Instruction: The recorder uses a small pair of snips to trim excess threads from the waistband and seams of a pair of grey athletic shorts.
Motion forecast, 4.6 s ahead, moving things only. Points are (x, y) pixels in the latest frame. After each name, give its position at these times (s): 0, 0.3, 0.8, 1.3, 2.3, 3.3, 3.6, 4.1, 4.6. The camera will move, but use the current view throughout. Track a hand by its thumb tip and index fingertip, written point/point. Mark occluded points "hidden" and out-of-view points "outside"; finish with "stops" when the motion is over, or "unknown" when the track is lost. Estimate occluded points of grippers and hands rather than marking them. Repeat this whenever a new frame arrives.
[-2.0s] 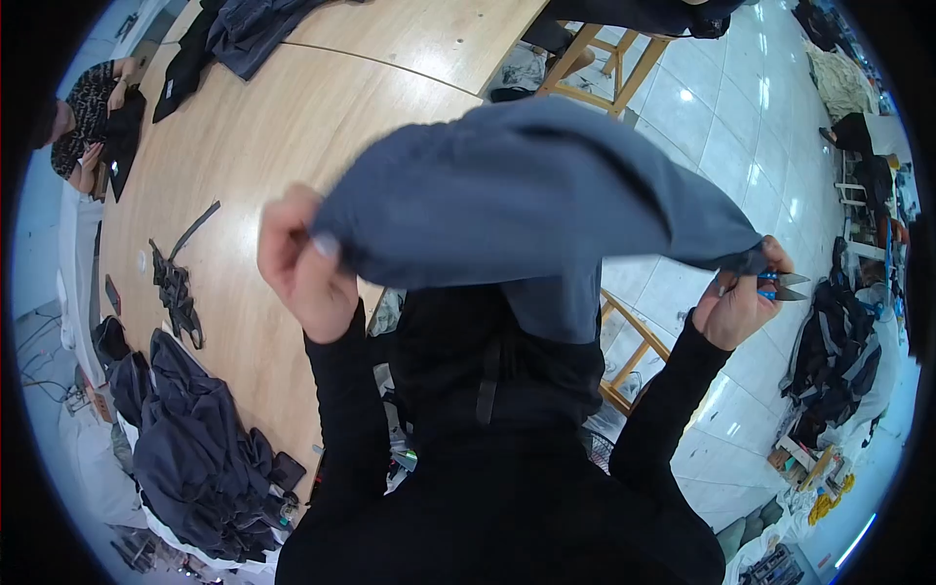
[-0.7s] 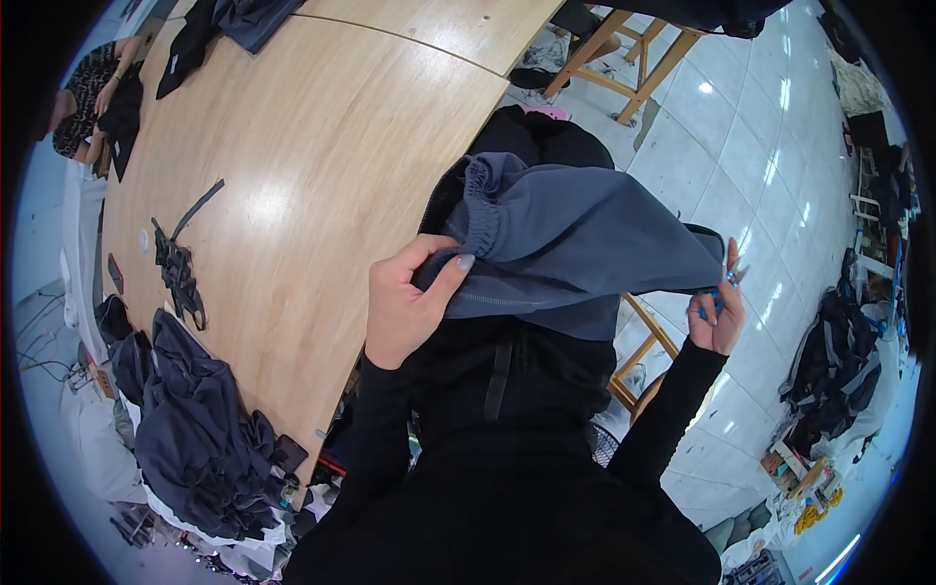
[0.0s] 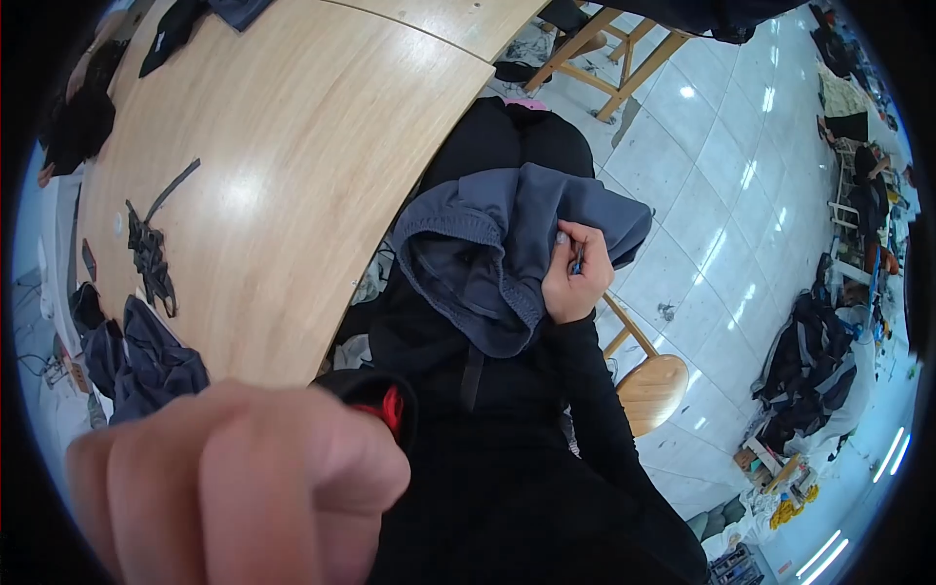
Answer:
grey athletic shorts: (512, 246) (507, 246) (505, 246) (500, 244) (555, 243) (536, 234) stops
blue-handled thread snips: (576, 263) (574, 261) (571, 260) (571, 256) (669, 268) (664, 288) (661, 281) (663, 282) (651, 279)
left hand: outside outside outside (185, 578)/(168, 568) (450, 217)/(478, 211) (381, 207)/(405, 194) (387, 216)/(403, 195) (381, 222)/(399, 198) (416, 226)/(412, 185)
right hand: (568, 237)/(566, 228) (564, 233)/(561, 225) (564, 231)/(560, 224) (559, 234)/(558, 223) (656, 253)/(647, 232) (668, 262)/(661, 231) (665, 259)/(665, 237) (668, 258)/(670, 246) (637, 258)/(632, 254)

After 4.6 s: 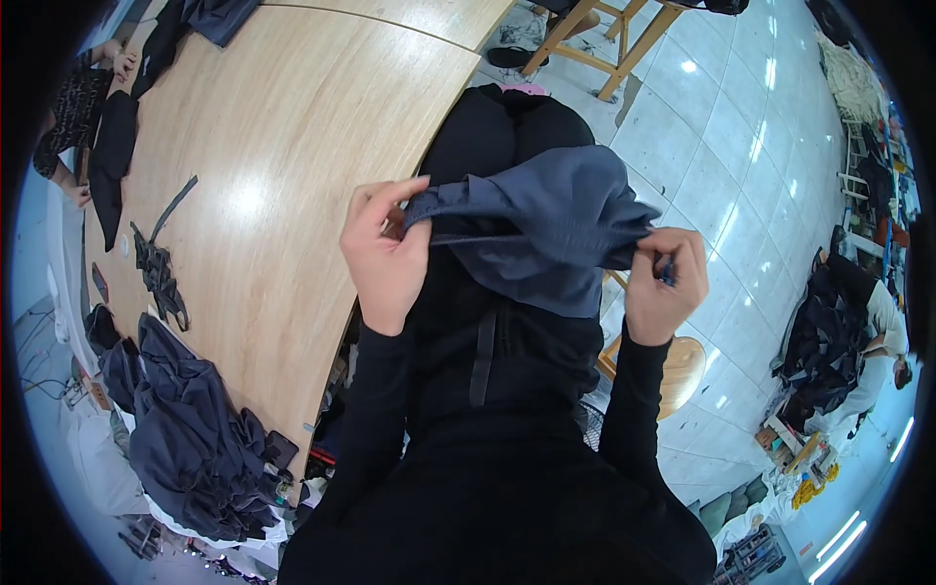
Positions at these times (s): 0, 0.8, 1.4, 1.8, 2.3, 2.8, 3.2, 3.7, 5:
grey athletic shorts: (541, 227) (540, 204) (547, 223) (551, 222) (545, 235) (543, 212) (557, 197) (528, 204) (533, 215)
blue-handled thread snips: (665, 269) (557, 264) (635, 273) (651, 275) (692, 257) (659, 237) (708, 310) (663, 249) (570, 281)
left hand: (424, 220)/(418, 178) (483, 249)/(491, 239) (496, 248)/(500, 260) (506, 249)/(508, 258) (443, 248)/(440, 219) (464, 155)/(468, 133) (393, 360)/(420, 282) (457, 187)/(450, 159) (489, 253)/(471, 227)
right hand: (650, 247)/(645, 243) (549, 264)/(541, 224) (601, 255)/(602, 240) (617, 263)/(632, 231) (660, 239)/(663, 224) (634, 218)/(636, 215) (684, 294)/(678, 291) (639, 227)/(629, 221) (558, 267)/(559, 254)

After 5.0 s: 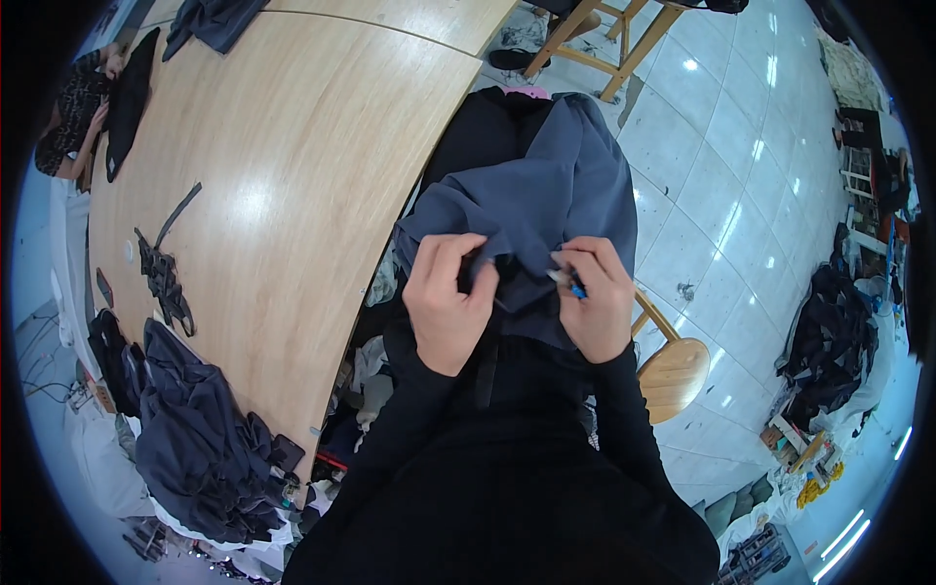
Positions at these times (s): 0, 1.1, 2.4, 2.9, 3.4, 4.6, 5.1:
grey athletic shorts: (534, 219) (535, 230) (599, 244) (533, 221) (539, 226) (557, 246) (577, 318)
blue-handled thread snips: (572, 284) (625, 263) (744, 297) (673, 277) (662, 263) (620, 306) (609, 341)
left hand: (491, 258)/(472, 233) (349, 228)/(448, 188) (488, 230)/(517, 212) (505, 286)/(501, 256) (459, 239)/(455, 213) (560, 384)/(580, 280) (524, 421)/(558, 327)
right hand: (560, 270)/(561, 257) (628, 230)/(618, 224) (698, 254)/(704, 255) (639, 271)/(639, 260) (642, 253)/(636, 252) (575, 311)/(588, 297) (562, 352)/(574, 344)

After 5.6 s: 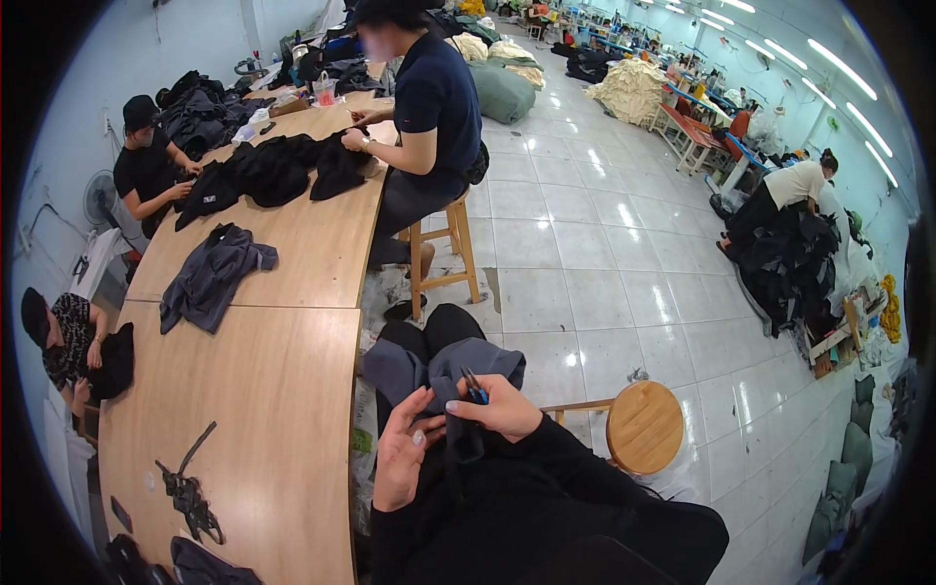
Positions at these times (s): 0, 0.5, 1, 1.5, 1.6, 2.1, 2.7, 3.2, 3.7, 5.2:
grey athletic shorts: (446, 376) (473, 402) (440, 413) (398, 333) (390, 333) (384, 357) (368, 343) (364, 318) (359, 314) (378, 336)
blue-handled thread snips: (474, 388) (563, 360) (519, 371) (492, 244) (473, 237) (481, 343) (487, 328) (452, 302) (472, 282) (474, 320)
left hand: (422, 433)/(419, 392) (444, 429)/(437, 382) (442, 458)/(436, 395) (354, 361)/(357, 346) (343, 319)/(345, 309) (357, 389)/(330, 379) (340, 392)/(331, 380) (368, 356)/(352, 339) (318, 360)/(297, 348) (402, 366)/(381, 350)
right hand: (449, 408)/(459, 404) (538, 382)/(542, 367) (495, 406)/(497, 394) (473, 253)/(468, 245) (452, 235)/(444, 232) (462, 347)/(458, 342) (463, 340)/(461, 332) (431, 315)/(425, 301) (459, 278)/(448, 263) (450, 331)/(449, 330)

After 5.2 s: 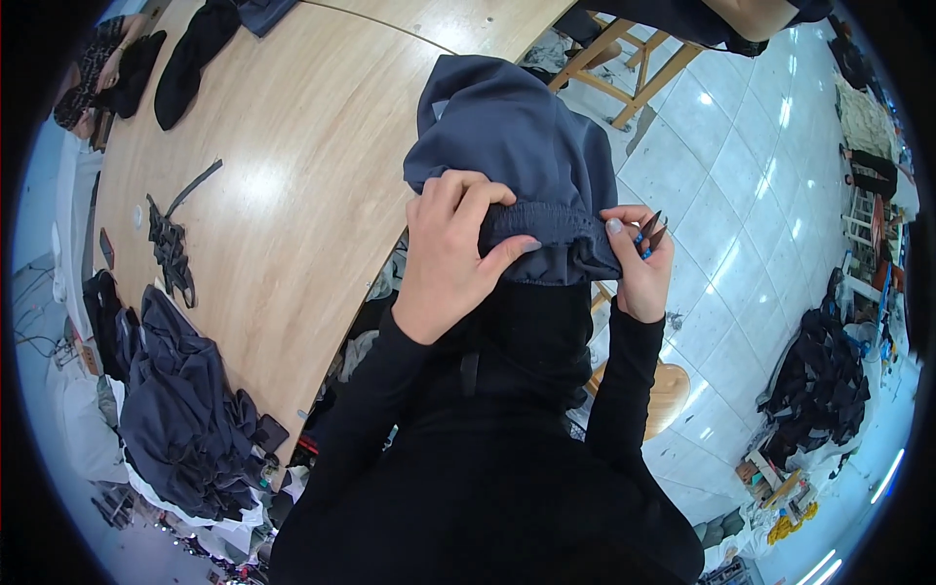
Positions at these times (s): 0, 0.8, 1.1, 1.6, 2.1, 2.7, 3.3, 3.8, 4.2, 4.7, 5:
grey athletic shorts: (512, 168) (520, 177) (520, 181) (521, 186) (520, 185) (519, 181) (515, 189) (513, 185) (511, 180) (509, 178) (497, 221)
blue-handled thread snips: (648, 237) (604, 322) (658, 273) (582, 297) (578, 294) (637, 278) (659, 246) (573, 291) (575, 283) (569, 273) (603, 282)
left hand: (520, 241)/(505, 202) (527, 259)/(529, 252) (535, 284)/(536, 271) (512, 292)/(524, 274) (504, 292)/(524, 273) (516, 291)/(528, 273) (389, 179)/(416, 139) (384, 204)/(426, 137) (407, 216)/(445, 140) (476, 239)/(465, 204) (388, 228)/(423, 188)
right hand: (609, 221)/(608, 215) (556, 276)/(565, 269) (610, 254)/(615, 255) (550, 303)/(584, 282) (548, 300)/(579, 283) (571, 279)/(594, 254) (640, 204)/(640, 194) (532, 271)/(537, 235) (532, 267)/(533, 243) (537, 244)/(521, 218) (566, 252)/(568, 209)

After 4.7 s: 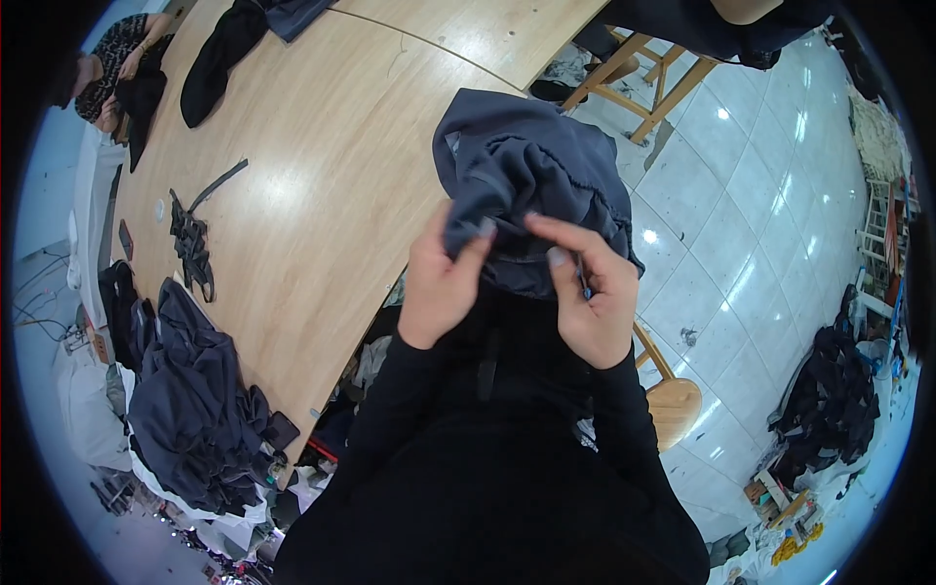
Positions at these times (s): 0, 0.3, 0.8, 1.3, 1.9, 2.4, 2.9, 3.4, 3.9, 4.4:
grey athletic shorts: (534, 187) (521, 226) (512, 219) (520, 218) (514, 215) (534, 219) (568, 224) (555, 205) stops
blue-handled thread snips: (588, 281) (620, 291) (612, 273) (683, 235) (698, 274) (660, 283) (650, 299) (643, 307) (651, 320) (640, 320)
left hand: (499, 246)/(489, 211) (415, 229)/(451, 193) (477, 289)/(476, 208) (439, 279)/(446, 200) (434, 248)/(444, 190) (426, 233)/(408, 179) (497, 232)/(507, 175) (540, 275)/(550, 277) (574, 288)/(577, 269) (574, 271)/(581, 269)
right hand: (558, 252)/(544, 226) (586, 260)/(589, 218) (557, 249)/(583, 211) (656, 204)/(650, 200) (673, 244)/(667, 241) (618, 281)/(622, 271) (661, 263)/(632, 251) (609, 285)/(631, 283) (618, 281)/(641, 294) (618, 299)/(630, 297)

